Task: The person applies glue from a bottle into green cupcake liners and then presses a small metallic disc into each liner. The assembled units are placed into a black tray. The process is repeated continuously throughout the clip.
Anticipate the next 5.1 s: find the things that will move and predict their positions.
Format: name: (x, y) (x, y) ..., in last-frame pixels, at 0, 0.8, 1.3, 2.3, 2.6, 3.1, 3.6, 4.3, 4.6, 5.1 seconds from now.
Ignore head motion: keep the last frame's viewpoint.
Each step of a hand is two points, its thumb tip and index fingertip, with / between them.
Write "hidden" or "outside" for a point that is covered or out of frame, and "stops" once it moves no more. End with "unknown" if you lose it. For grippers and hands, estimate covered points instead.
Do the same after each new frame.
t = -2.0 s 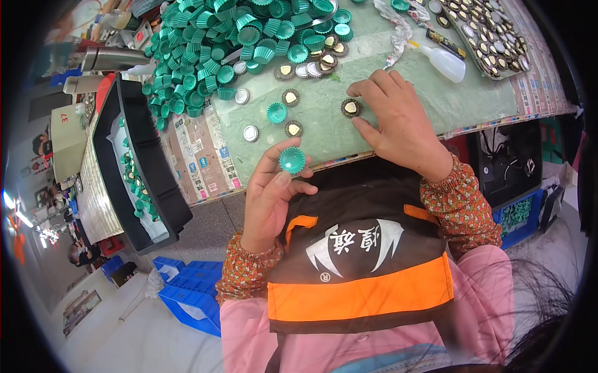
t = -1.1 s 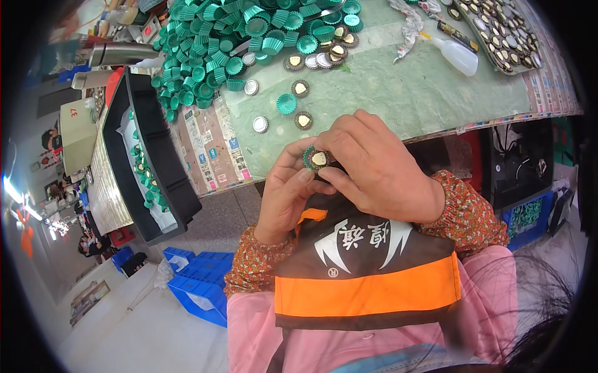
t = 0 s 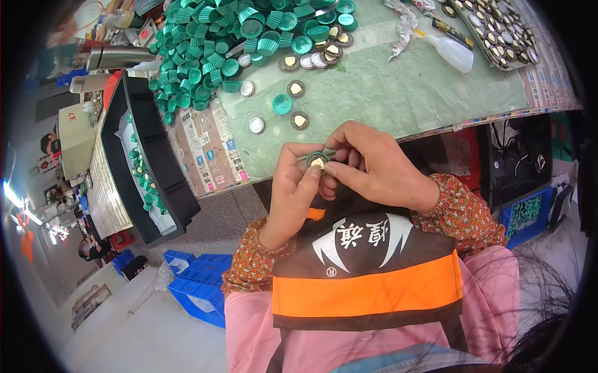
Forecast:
white glue bottle with yellow nozzle: (453, 53) (453, 53) (453, 53) (461, 52) (409, 86) (356, 116) (367, 153) (364, 182) (365, 182) (363, 176)
green cupcake liner: (282, 104) (282, 104) (282, 104) (283, 108) (304, 123) (337, 146) (306, 147) (312, 154) (313, 156) (311, 160)
left hand: (315, 165)/(318, 150) (320, 165)/(320, 155) (311, 161)/(315, 152) (289, 108)/(283, 97) (305, 124)/(300, 107) (333, 155)/(336, 127) (290, 153)/(308, 127) (297, 159)/(314, 131) (298, 160)/(318, 136) (296, 160)/(318, 151)
right hand: (335, 169)/(339, 152) (332, 159)/(339, 167) (329, 158)/(337, 161) (461, 55)/(463, 36) (402, 95)/(397, 75) (341, 134)/(347, 106) (363, 170)/(356, 131) (353, 187)/(358, 170) (352, 187)/(359, 172) (353, 182)/(356, 163)

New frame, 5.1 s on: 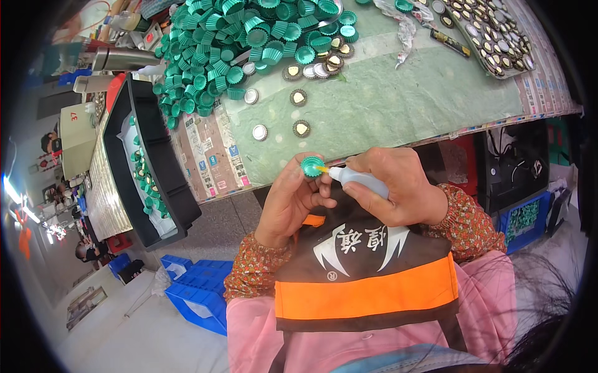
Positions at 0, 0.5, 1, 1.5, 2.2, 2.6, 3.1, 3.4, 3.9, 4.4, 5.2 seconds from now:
white glue bottle with yellow nozzle: (363, 182) (363, 178) (426, 89) (445, 62) stops
green cupcake liner: (312, 167) (310, 166) (303, 163) (280, 146) (252, 156) (273, 159) (286, 158) (299, 162) (309, 167) (311, 169) (317, 169)
dark metallic disc with gold heart: (301, 129) (301, 129) (301, 129) (301, 129) (301, 129) (323, 128) (332, 124) (309, 164) (314, 167) (316, 171) (317, 173)
left hand: (298, 167)/(319, 159) (301, 172)/(305, 160) (312, 175)/(297, 139) (293, 160)/(282, 123) (230, 162)/(244, 135) (262, 168)/(268, 136) (275, 168)/(285, 140) (292, 170)/(300, 144) (305, 177)/(311, 151) (312, 177)/(316, 154) (316, 174)/(315, 163)
right hand: (352, 189)/(356, 169) (353, 185)/(359, 167) (423, 99)/(422, 79) (441, 64)/(444, 51) (311, 140)/(315, 122) (340, 133)/(334, 122) (343, 131)/(341, 116) (323, 175)/(312, 151) (326, 179)/(319, 157) (327, 183)/(319, 161) (325, 178)/(332, 173)

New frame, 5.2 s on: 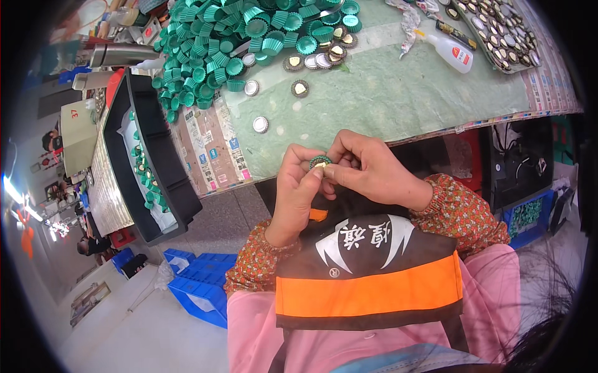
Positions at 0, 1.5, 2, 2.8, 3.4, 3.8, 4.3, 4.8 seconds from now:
white glue bottle with yellow nozzle: (453, 53) (349, 105) (344, 117) (365, 155) (359, 174) (357, 175) (377, 147) (442, 71)
green cupcake liner: hidden (333, 135) (329, 142) (303, 141) (310, 148) (314, 153) (307, 154) (294, 148)
left hand: (319, 167)/(318, 156) (321, 148)/(314, 122) (320, 152)/(321, 126) (290, 147)/(302, 123) (300, 156)/(312, 126) (305, 160)/(317, 132) (297, 159)/(312, 143) (303, 160)/(288, 136)
right hand: (328, 172)/(336, 166) (336, 128)/(334, 93) (336, 134)/(332, 92) (352, 169)/(353, 132) (349, 181)/(355, 165) (348, 182)/(347, 160) (359, 159)/(368, 134) (437, 76)/(439, 60)

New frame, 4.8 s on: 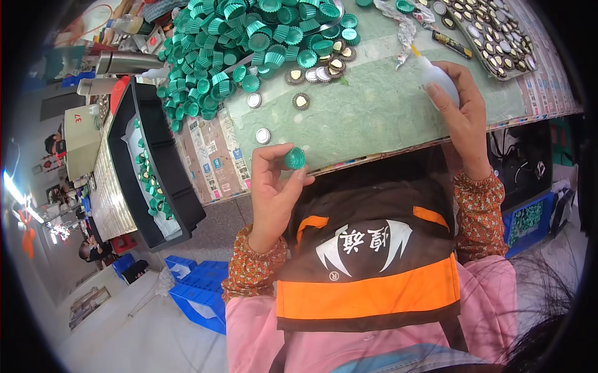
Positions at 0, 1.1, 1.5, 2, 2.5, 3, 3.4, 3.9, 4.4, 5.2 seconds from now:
white glue bottle with yellow nozzle: (437, 81) (446, 60) stops
green cupcake liner: (295, 159) (265, 149) (252, 152) (285, 160) (290, 164) (301, 167) (305, 170) (306, 172) (317, 174) (318, 175)
dark metallic disc with gold heart: (301, 101) (301, 101) (318, 109) (338, 121) (333, 128) (307, 169) (308, 172) (311, 176) (317, 179) (318, 179)
left hand: (303, 170)/(290, 147) (266, 160)/(258, 133) (250, 165)/(248, 138) (277, 169)/(282, 139) (282, 173)/(289, 146) (293, 174)/(303, 149) (297, 177)/(307, 152) (309, 178)/(315, 156) (315, 179)/(314, 165) (312, 176)/(312, 166)
right hand: (432, 86)/(434, 70) (370, 90)/(370, 72) (302, 118)/(304, 109) (347, 131)/(341, 110) (347, 139)/(344, 120) (325, 180)/(313, 156) (323, 183)/(306, 157) (326, 187)/(318, 172) (326, 184)/(333, 175) (324, 185)/(333, 176)

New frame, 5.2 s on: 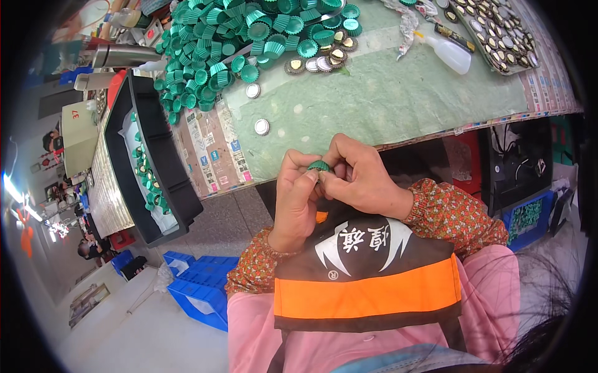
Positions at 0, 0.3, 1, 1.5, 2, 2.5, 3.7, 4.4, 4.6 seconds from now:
white glue bottle with yellow nozzle: (451, 54) (451, 54) (451, 54) (451, 54) (446, 68) (389, 87) (397, 56) (388, 63) (389, 59)
green cupcake liner: (319, 167) (314, 163) (147, 190) hidden hidden hidden hidden hidden hidden
cluster of metallic discs: (323, 62) (323, 62) (323, 62) (323, 62) (323, 62) (323, 62) (323, 62) (321, 86) (319, 86)
left hand: (312, 169)/(312, 158) (313, 167)/(312, 156) (146, 198)/(147, 179) (209, 117)/(190, 105) (257, 81)/(228, 72) (187, 80)/(170, 79) (296, 97)/(286, 71) (311, 85)/(313, 69) (325, 58)/(329, 46)
right hand: (325, 177)/(334, 168) (325, 168)/(332, 165) (435, 53)/(440, 28) (452, 60)/(446, 31) (443, 74)/(442, 44) (387, 99)/(379, 61) (391, 68)/(397, 54) (381, 71)/(385, 57) (381, 67)/(386, 55)

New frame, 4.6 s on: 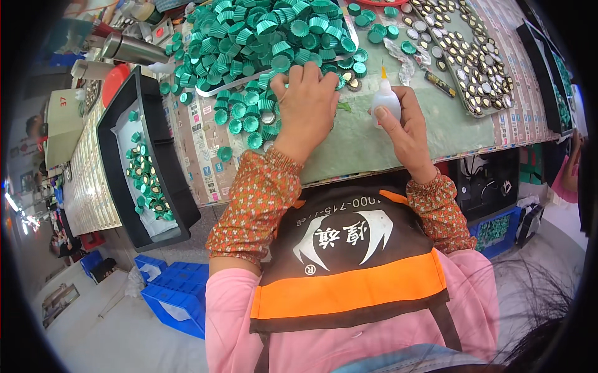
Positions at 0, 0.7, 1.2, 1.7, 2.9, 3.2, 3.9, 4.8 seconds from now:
white glue bottle with yellow nozzle: (386, 104) (362, 141) (364, 165) (360, 195) (361, 190) (360, 190) (368, 185) (428, 94)
green cupcake liner: hidden (337, 159) (305, 164) (307, 173) (314, 181) (317, 182) (314, 178) (271, 153)
left hand: (331, 92)/(337, 83) (336, 173)/(334, 144) (296, 171)/(305, 146) (297, 175)/(309, 154) (298, 178)/(322, 175) (304, 179)/(323, 176) (314, 188)/(309, 167) (266, 164)/(264, 138)
right hand: (379, 109)/(383, 98) (342, 155)/(351, 138) (359, 180)/(357, 146) (350, 202)/(353, 186) (351, 196)/(357, 184) (350, 195)/(355, 183) (355, 192)/(361, 176) (433, 99)/(441, 88)

